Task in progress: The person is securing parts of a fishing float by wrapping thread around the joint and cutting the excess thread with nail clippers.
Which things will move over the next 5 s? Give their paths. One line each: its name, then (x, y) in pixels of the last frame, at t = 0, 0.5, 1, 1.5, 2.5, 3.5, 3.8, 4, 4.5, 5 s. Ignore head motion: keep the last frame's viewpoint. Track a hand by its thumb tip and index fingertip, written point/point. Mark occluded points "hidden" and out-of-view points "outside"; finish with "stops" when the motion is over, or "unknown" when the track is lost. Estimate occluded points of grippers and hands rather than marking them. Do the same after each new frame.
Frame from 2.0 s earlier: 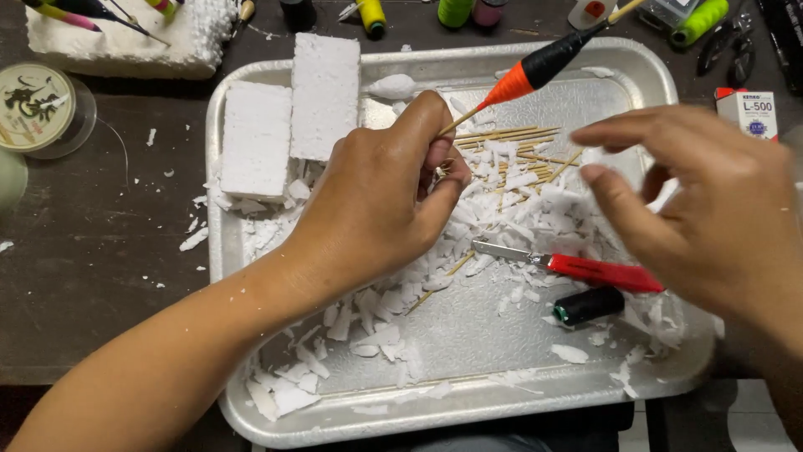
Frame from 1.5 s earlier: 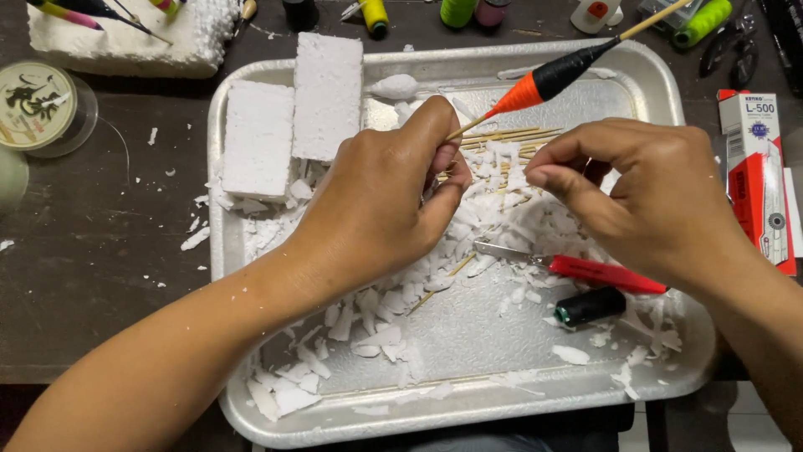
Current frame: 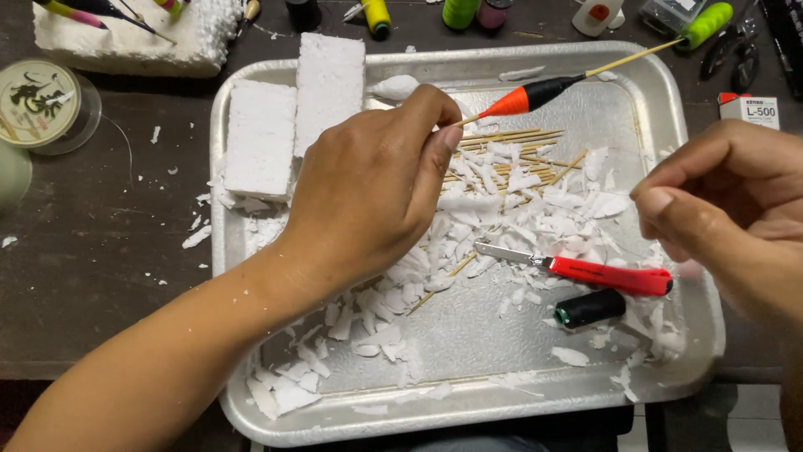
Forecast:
orange and black fishing float: (528, 97) (543, 121) (537, 157) (542, 175) (540, 156) (546, 165) (547, 166) (545, 158) (538, 146) (538, 141)
thin piece of thread: (552, 163) (561, 170) (609, 116) (534, 141) (505, 175) (501, 177) (501, 179) (499, 177) (501, 176) (501, 186)
left hand: (447, 132)/(444, 132) (462, 139)/(461, 140) (466, 166)/(469, 151) (465, 181)/(490, 135) (468, 168)/(483, 159) (467, 170)/(486, 164) (468, 176)/(488, 165) (465, 172)/(486, 158) (457, 167)/(484, 150) (470, 159)/(487, 145)
right hand: (644, 192)/(648, 202) (654, 190)/(655, 188) (709, 98)/(687, 106) (589, 103)/(615, 100) (525, 173)/(533, 191) (515, 184)/(522, 197) (512, 189)/(519, 198) (515, 191)/(520, 202) (526, 192)/(528, 199) (522, 223)/(527, 223)

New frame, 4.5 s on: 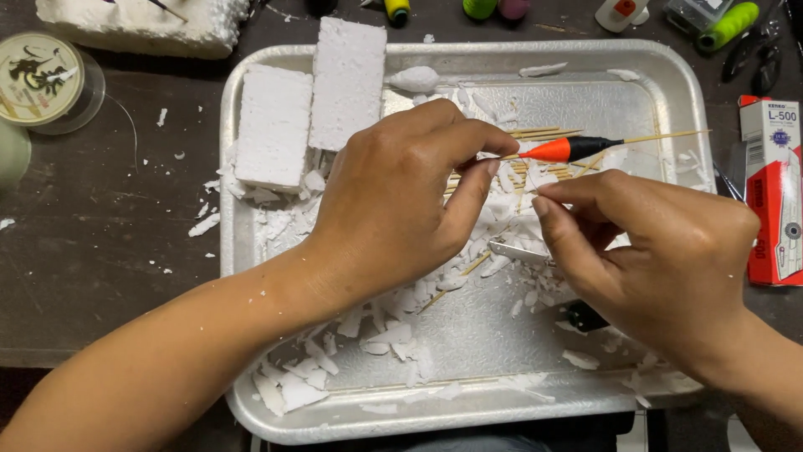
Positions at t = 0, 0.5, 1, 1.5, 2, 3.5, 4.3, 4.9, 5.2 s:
orange and black fishing float: (570, 148) (570, 143) (573, 149) (573, 149) (576, 148) (574, 148) (577, 148) (587, 158) (590, 157)
thin piece of thread: (526, 177) (526, 188) (525, 192) (523, 196) stops
left hand: (482, 167)/(511, 150) (497, 158)/(514, 144) (492, 164)/(513, 152) (489, 167)/(512, 154) (493, 166)/(516, 152) (487, 168)/(512, 150) (491, 164)/(517, 152) (508, 172)/(533, 163) (512, 170)/(537, 163)
right hand: (551, 195)/(551, 202) (545, 227)/(549, 227) (537, 226)/(540, 229) (527, 236)/(536, 238) (525, 238)/(538, 239) (520, 252)/(518, 241) (521, 248)/(522, 237) (515, 240)/(514, 233) (514, 239)/(513, 232)

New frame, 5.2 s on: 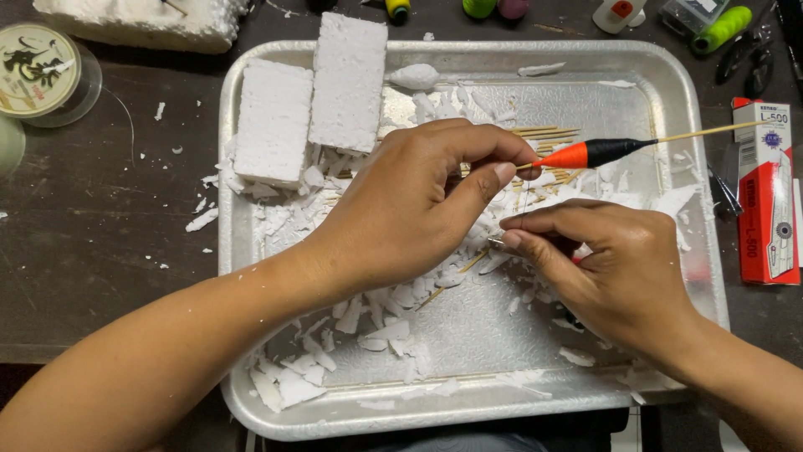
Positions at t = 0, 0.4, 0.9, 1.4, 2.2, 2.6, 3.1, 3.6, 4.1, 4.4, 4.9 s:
orange and black fishing float: (587, 153) (582, 149) (577, 147) (579, 149) (572, 153) (572, 169) (567, 163) (575, 162) (602, 171) (543, 184) (548, 191)
thin piece of thread: (522, 196) (520, 199) (521, 197) (522, 193) (520, 169) (521, 170) (510, 177) (519, 168) stops
left hand: (510, 166)/(536, 159) (506, 161)/(533, 154) (503, 161)/(529, 155) (504, 162)/(529, 155) (492, 170)/(521, 158) (496, 169)/(520, 161) (489, 172)/(516, 166) (497, 173)/(516, 167) (496, 177)/(515, 167) (500, 180)/(510, 174) (515, 179)/(510, 180)
right hand: (511, 235)/(510, 228) (525, 248)/(519, 241) (548, 234)/(538, 232) (536, 227)/(541, 181) (517, 180)/(536, 178) (518, 155)/(540, 158) (502, 188)/(521, 179) (515, 160)/(535, 148) (504, 153)/(538, 137) (507, 149)/(538, 141) (519, 159)/(543, 147)

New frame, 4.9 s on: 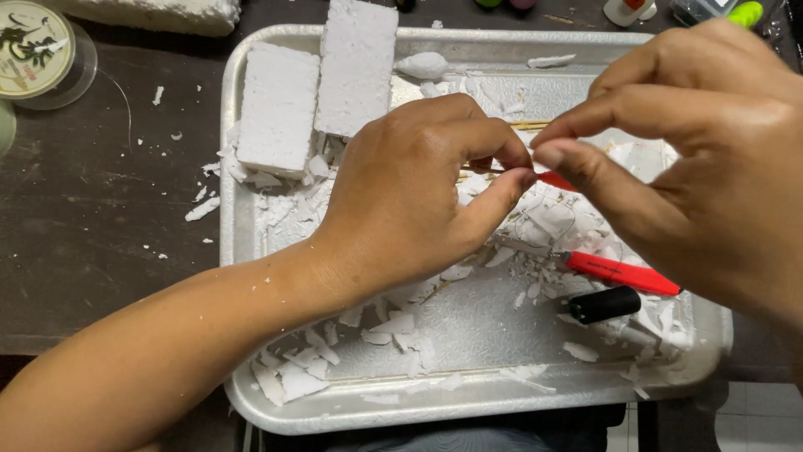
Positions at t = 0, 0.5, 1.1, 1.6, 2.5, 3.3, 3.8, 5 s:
orange and black fishing float: (563, 183) (588, 163) (586, 166) (587, 170) (558, 181) (563, 153) (565, 151) (576, 137)
thin piece of thread: (532, 161) (563, 208) (530, 188) (533, 194) (567, 173) (541, 204) (535, 205) (522, 203)
left hand: (529, 171)/(523, 172) (529, 159)/(526, 160) (531, 169)/(530, 168) (523, 170)/(530, 173) (505, 168)/(505, 168) (501, 153)/(506, 147) (500, 154)/(508, 150) (498, 151)/(510, 143)
right hand: (533, 151)/(557, 139) (611, 243)/(640, 250) (544, 199)/(519, 196) (545, 215)/(531, 214) (618, 172)/(620, 170) (578, 267)/(576, 255) (560, 262)/(565, 266) (522, 271)/(526, 268)

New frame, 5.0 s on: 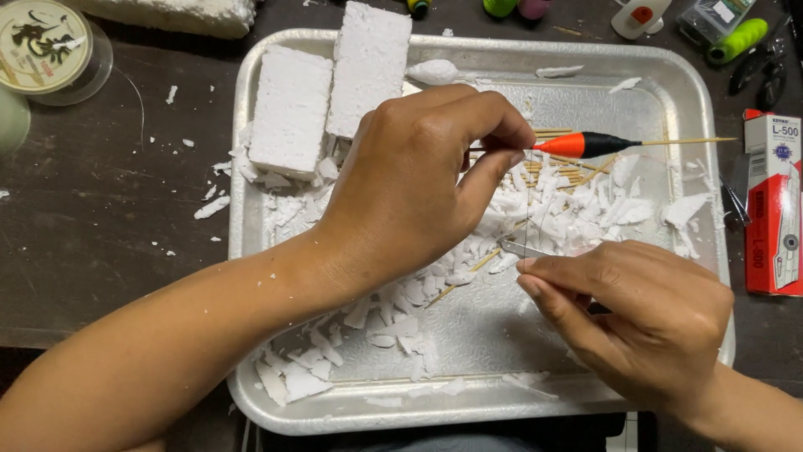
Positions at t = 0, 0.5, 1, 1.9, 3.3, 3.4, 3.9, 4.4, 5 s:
orange and black fishing float: (583, 144) (588, 144) (588, 149) (585, 139) (591, 138) (591, 137) (588, 134) (594, 131) (607, 144)
thin piece of thread: (528, 207) (526, 204) (528, 205) (546, 200) (539, 194) stops
left hand: (505, 156)/(519, 149) (513, 152)/(522, 148) (526, 153)/(526, 151) (520, 145)/(525, 151) (525, 152)/(548, 133) (524, 153)/(558, 131) (517, 151)/(572, 114) (528, 147)/(534, 157) (531, 158)/(525, 149)
right hand: (527, 275)/(530, 272) (521, 264)/(525, 263) (528, 263)/(529, 264) (563, 247)/(567, 260) (543, 232)/(550, 245) (545, 232)/(551, 245) (543, 235)/(548, 246) (541, 235)/(546, 246) (541, 233)/(544, 239)

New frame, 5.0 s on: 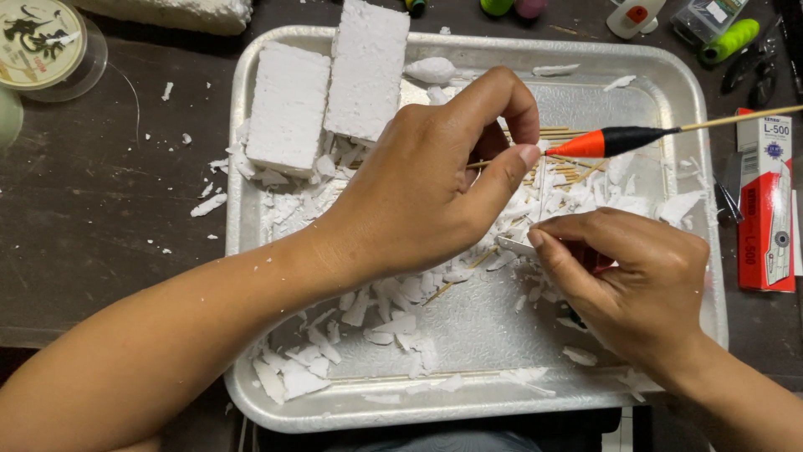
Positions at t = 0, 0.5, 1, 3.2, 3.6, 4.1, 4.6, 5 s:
orange and black fishing float: (604, 142) (617, 141) (619, 149) (589, 137) (588, 132) (579, 134) (573, 161) (569, 197)
metal nail clippers: (728, 205) (728, 205) (728, 205) (728, 205) (728, 205) (776, 182) outside (652, 135)
thin piece of thread: (542, 191) (542, 193) (537, 207) (551, 193) (560, 198) (549, 199) (540, 217) hidden
left hand: (529, 156)/(523, 147) (531, 157)/(524, 166) (547, 174)/(527, 170) (522, 162)/(512, 164) (522, 162)/(511, 171) (514, 166)/(512, 159) (513, 182)/(504, 185) (508, 207)/(490, 216)
right hand: (537, 231)/(541, 237) (538, 230)/(540, 238) (535, 231)/(539, 239) outside outside (712, 185)/(712, 175) outside/(777, 117) (649, 162)/(655, 33)

